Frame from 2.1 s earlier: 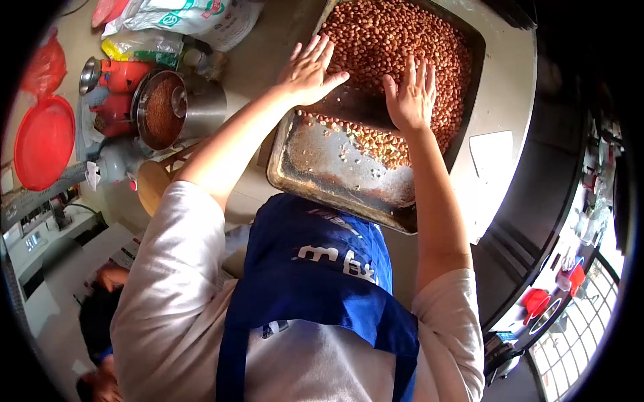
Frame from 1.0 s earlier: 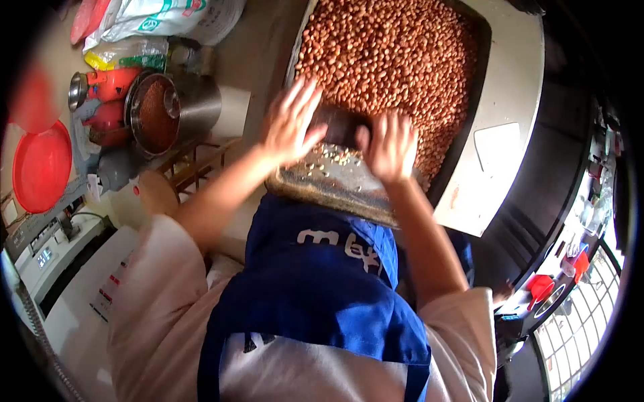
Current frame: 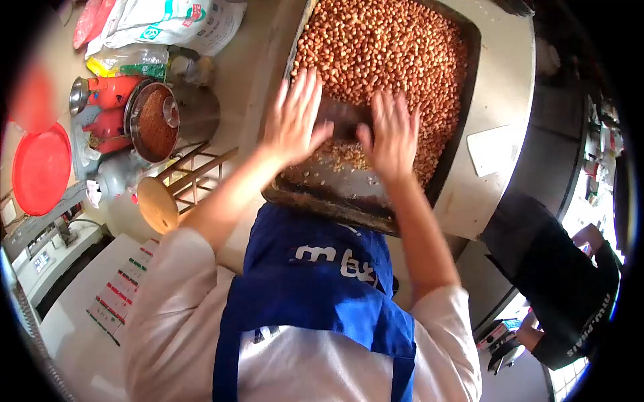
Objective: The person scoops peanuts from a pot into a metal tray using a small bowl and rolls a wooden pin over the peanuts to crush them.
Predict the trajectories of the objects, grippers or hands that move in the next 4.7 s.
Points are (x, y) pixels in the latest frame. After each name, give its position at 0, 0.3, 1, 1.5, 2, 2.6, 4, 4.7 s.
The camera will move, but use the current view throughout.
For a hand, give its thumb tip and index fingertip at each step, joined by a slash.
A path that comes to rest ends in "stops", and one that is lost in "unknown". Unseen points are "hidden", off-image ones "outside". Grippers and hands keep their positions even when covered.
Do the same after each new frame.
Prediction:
dark wooden rolling pin: (342, 121) (348, 103) (342, 104) (346, 85) (373, 149) (410, 116) (380, 186) (399, 145)
left hand: (332, 126)/(318, 79) (340, 70)/(324, 25) (339, 84)/(325, 39) (341, 51)/(321, 10) (341, 155)/(365, 116) (421, 109)/(402, 57) (354, 197)/(375, 162) (395, 141)/(388, 94)
right hand: (360, 127)/(378, 93) (367, 78)/(396, 54) (364, 89)/(387, 81) (366, 60)/(394, 52) (385, 177)/(406, 139) (428, 96)/(448, 82) (409, 109)/(418, 88) (418, 133)/(432, 131)

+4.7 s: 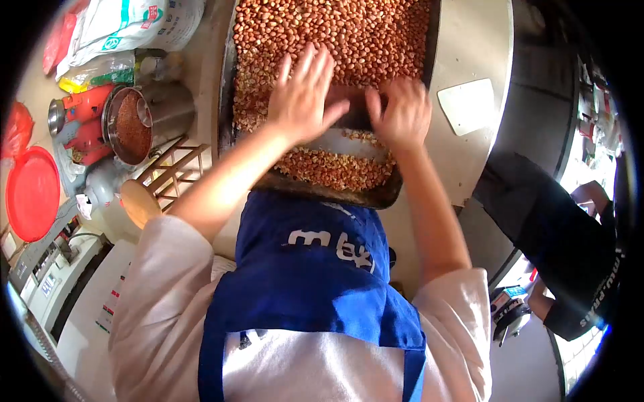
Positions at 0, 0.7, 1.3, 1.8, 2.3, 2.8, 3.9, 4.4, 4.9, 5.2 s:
dark wooden rolling pin: (350, 108) (348, 120) (357, 93) (363, 62) (318, 87) (292, 38) (296, 77) (298, 70) (357, 91) (360, 38)
left hand: (345, 103)/(329, 55) (337, 155)/(336, 111) (356, 113)/(348, 63) (369, 31)/outside (294, 105)/(307, 61) outside (286, 90)/(273, 44) (288, 95)/(279, 47) (347, 116)/(338, 66) (354, 0)/outside
right hand: (369, 91)/(388, 88) (363, 140)/(383, 115) (374, 100)/(393, 76) (376, 30)/(400, 35) (349, 111)/(349, 66) outside (317, 87)/(333, 59) (314, 90)/(329, 45) (385, 103)/(399, 75) (383, 7)/(409, 1)

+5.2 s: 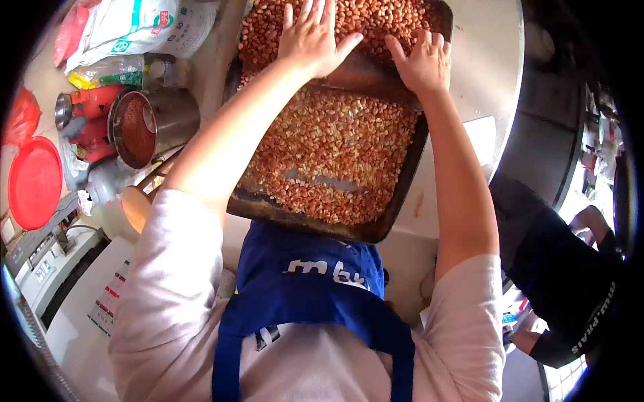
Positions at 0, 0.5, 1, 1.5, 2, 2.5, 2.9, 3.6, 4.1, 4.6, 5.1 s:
dark wooden rolling pin: (362, 75) (366, 75) (357, 133) (355, 136) (373, 63) (362, 124) (365, 80) (368, 78) (375, 74) (343, 98) (283, 88)
left hand: (359, 35)/outside (359, 22)/outside (341, 170)/(342, 127) (347, 182)/(339, 129) (374, 21)/outside (339, 176)/(337, 131) (372, 87)/(348, 30) (374, 70)/(350, 15) (371, 54)/(345, 5) (313, 105)/(325, 69) (279, 30)/outside
right hand: (390, 42)/(418, 35) (395, 37)/(411, 37) (371, 154)/(395, 130) (369, 159)/(395, 125) (395, 25)/(415, 11) (370, 152)/(388, 133) (383, 62)/(416, 50) (384, 61)/(410, 47) (383, 37)/(405, 48) (365, 122)/(371, 77) (292, 96)/(306, 57)

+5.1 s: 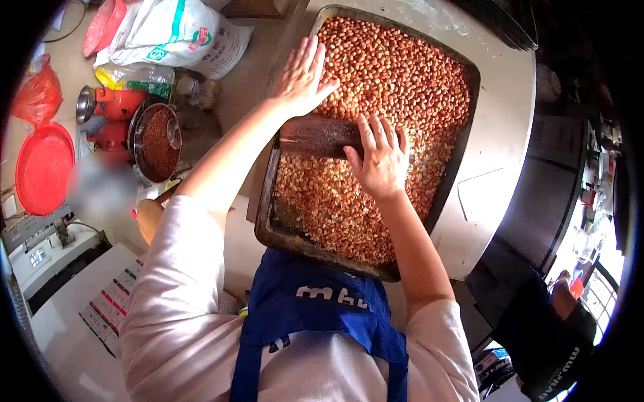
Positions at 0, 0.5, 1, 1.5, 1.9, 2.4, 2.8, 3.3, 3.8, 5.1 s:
dark wooden rolling pin: (340, 139) (340, 153) (349, 106) (335, 144) (338, 141) (348, 118) (356, 101) (351, 123) (344, 138) (414, 122)
left hand: (337, 80)/(321, 41) (387, 139)/(372, 86) (348, 54)/(322, 22) (330, 149)/(317, 104) (332, 153)/(320, 106) (351, 103)/(336, 54) (351, 65)/(328, 26) (342, 124)/(333, 80) (329, 159)/(329, 119) (423, 104)/(411, 53)
right hand: (347, 147)/(364, 113) (344, 178)/(358, 145) (367, 62)/(400, 55) (349, 153)/(368, 121) (352, 150)/(376, 127) (370, 93)/(400, 83) (377, 67)/(404, 47) (364, 123)/(390, 96) (361, 150)/(380, 124) (429, 94)/(459, 84)

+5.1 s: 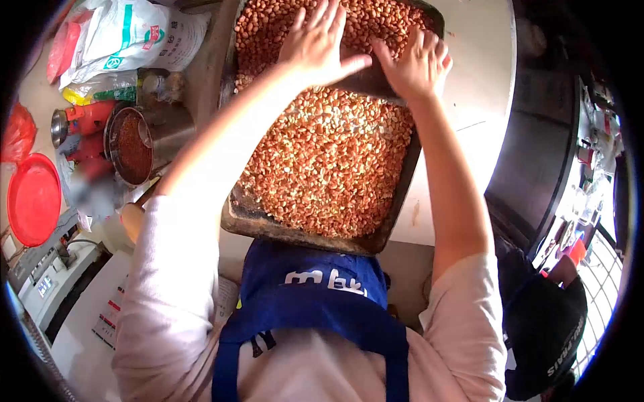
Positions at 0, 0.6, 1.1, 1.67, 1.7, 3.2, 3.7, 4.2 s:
dark wooden rolling pin: (362, 77) (364, 79) (373, 66) (356, 106) (352, 116) (304, 141) (307, 166) (307, 166)
left hand: (368, 55)/(345, 1) (373, 53)/(341, 1) (369, 28)/outside (320, 119)/(335, 78) (316, 123)/(333, 84) (273, 159)/(283, 115) (302, 43)/(294, 11) (290, 74)/(260, 40)
right hand: (377, 44)/(414, 29) (381, 35)/(418, 29) (390, 17)/(417, 14) (379, 132)/(389, 89) (375, 139)/(385, 95) (371, 140)/(380, 110) (367, 50)/(383, 23) (396, 34)/(427, 29)

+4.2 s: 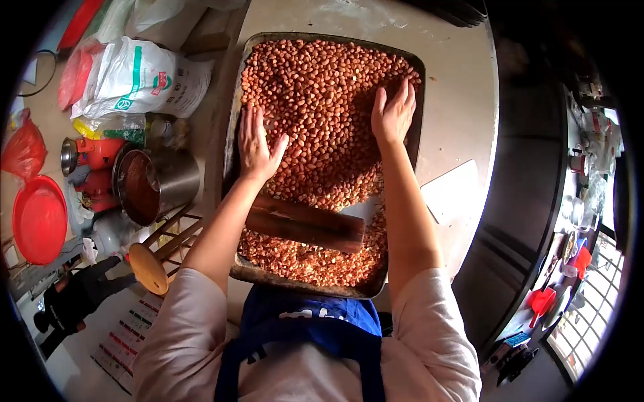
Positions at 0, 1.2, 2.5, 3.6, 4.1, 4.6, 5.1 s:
dark wooden rolling pin: (304, 223) (293, 209) (302, 191) (345, 192) (347, 174) (287, 181) (280, 142)
left hand: (287, 136)/(259, 104) (295, 223)/(283, 184) (292, 206)/(285, 165) (342, 219)/(331, 182) (346, 194)/(340, 156) (277, 202)/(269, 170) (278, 136)/(250, 89)
right hand: (380, 90)/(408, 80) (317, 221)/(335, 193) (318, 205)/(328, 164) (363, 200)/(379, 174) (356, 182)/(380, 150) (318, 201)/(319, 168) (291, 126)/(312, 85)

